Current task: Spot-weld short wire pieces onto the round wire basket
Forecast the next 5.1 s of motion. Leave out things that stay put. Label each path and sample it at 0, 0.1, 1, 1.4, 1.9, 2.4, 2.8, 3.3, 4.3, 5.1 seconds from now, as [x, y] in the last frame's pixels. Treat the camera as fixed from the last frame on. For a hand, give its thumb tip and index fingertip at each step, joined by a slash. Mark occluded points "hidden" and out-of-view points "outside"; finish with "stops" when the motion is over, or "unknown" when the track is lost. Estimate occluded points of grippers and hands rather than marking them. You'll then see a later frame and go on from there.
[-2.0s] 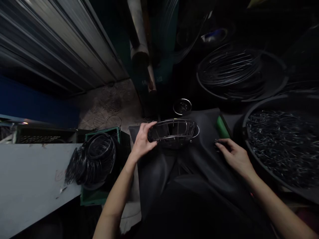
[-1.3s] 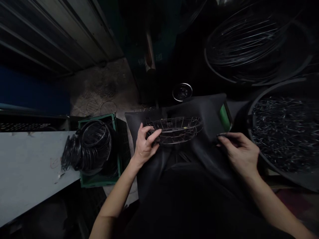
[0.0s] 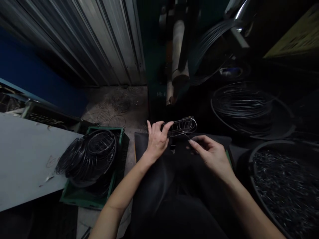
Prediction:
round wire basket: [175, 127] [175, 127] [172, 120] [174, 117] [174, 114] [173, 112] [173, 110] stops
short wire piece: [186, 135] [186, 135] [178, 120] [176, 117] [176, 114] [176, 112] [174, 111] [174, 110] hidden hidden
left hand: [163, 137]/[171, 122] [161, 135]/[170, 120] [163, 129]/[170, 114] [163, 125]/[170, 112] [162, 122]/[169, 110] [162, 121]/[168, 108] [163, 119]/[167, 107] [163, 117]/[167, 106] [162, 117]/[167, 105] [165, 118]/[166, 108]
right hand: [190, 141]/[191, 142] [189, 140]/[191, 140] [179, 124]/[180, 125] [178, 121]/[177, 121] [178, 119]/[178, 119] [177, 117]/[176, 118] [176, 116]/[176, 117] [176, 114]/[176, 115] [175, 115]/[173, 114] [175, 116]/[173, 116]

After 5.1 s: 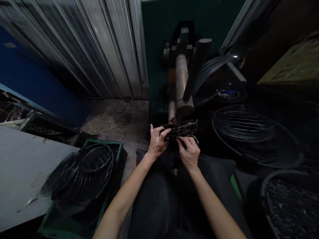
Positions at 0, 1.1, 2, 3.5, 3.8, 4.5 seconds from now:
round wire basket: [175, 130] [174, 129] [174, 130] [182, 153] [184, 164] [184, 163]
left hand: [167, 138]/[169, 129] [165, 137]/[168, 128] [165, 137]/[168, 127] [167, 161]/[167, 150] [179, 171]/[182, 156] [173, 169]/[179, 153]
right hand: [179, 139]/[176, 138] [178, 138]/[176, 136] [178, 138]/[176, 137] [291, 225]/[305, 236] unknown

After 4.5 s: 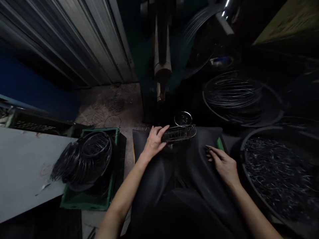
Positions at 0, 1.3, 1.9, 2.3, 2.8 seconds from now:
round wire basket: [174, 134] [165, 115] [163, 107] stops
short wire piece: [207, 147] [168, 114] [165, 107] [165, 105] [164, 104]
left hand: [165, 141]/[169, 126] [156, 122]/[163, 111] [156, 117]/[162, 106] [155, 115]/[159, 107] [156, 111]/[158, 104]
right hand: [212, 151]/[209, 147] [169, 118]/[169, 117] [166, 112]/[167, 112] [165, 110]/[166, 110] [165, 107]/[166, 108]

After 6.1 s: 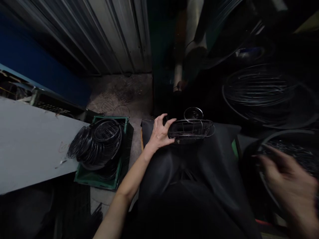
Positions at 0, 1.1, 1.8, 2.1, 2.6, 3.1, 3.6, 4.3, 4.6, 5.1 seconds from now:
round wire basket: [188, 131] [186, 131] [180, 107] [179, 101] [180, 97] [181, 94] stops
short wire piece: [255, 156] [190, 130] [181, 107] [181, 101] [182, 99] [182, 96] [182, 95] [181, 95] hidden hidden
left hand: [175, 138]/[176, 119] [179, 137]/[180, 123] [175, 114]/[176, 102] [174, 109]/[173, 97] [175, 104]/[174, 94] [177, 102]/[174, 92] stops
right hand: [260, 158]/[264, 147] [191, 135]/[190, 137] [182, 110]/[182, 111] [181, 105]/[181, 105] [182, 103]/[182, 102] [182, 101]/[182, 100] [182, 99]/[182, 99] [182, 99]/[182, 97] [181, 101]/[182, 99] [181, 99]/[180, 100]

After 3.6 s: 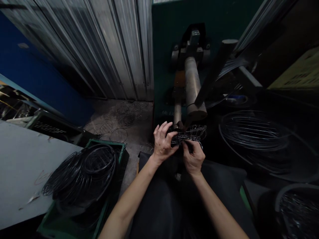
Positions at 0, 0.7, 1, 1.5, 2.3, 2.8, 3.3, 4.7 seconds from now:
round wire basket: [183, 135] [182, 135] [182, 135] [182, 135] [183, 137] [180, 136] [180, 135] [192, 204]
left hand: [179, 142]/[176, 133] [179, 141]/[176, 131] [179, 141]/[176, 131] [178, 141]/[176, 131] [180, 145]/[176, 127] [172, 124]/[172, 124] [171, 124]/[172, 125] outside
right hand: [184, 142]/[184, 142] [185, 142]/[184, 140] [184, 144]/[184, 140] [184, 142]/[182, 140] [201, 127]/[195, 125] [201, 125]/[197, 130] [203, 125]/[193, 129] [218, 205]/[208, 199]

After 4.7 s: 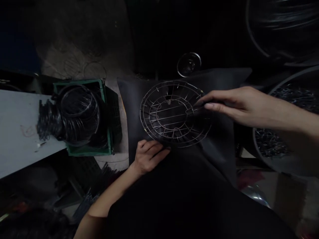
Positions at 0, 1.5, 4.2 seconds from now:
round wire basket: [175, 114] [172, 115] [171, 128]
left hand: [164, 150]/[168, 150] [164, 153]/[168, 149] [145, 106]/[143, 88]
right hand: [205, 105]/[194, 104] [174, 140]/[170, 145] [209, 104]/[195, 115]

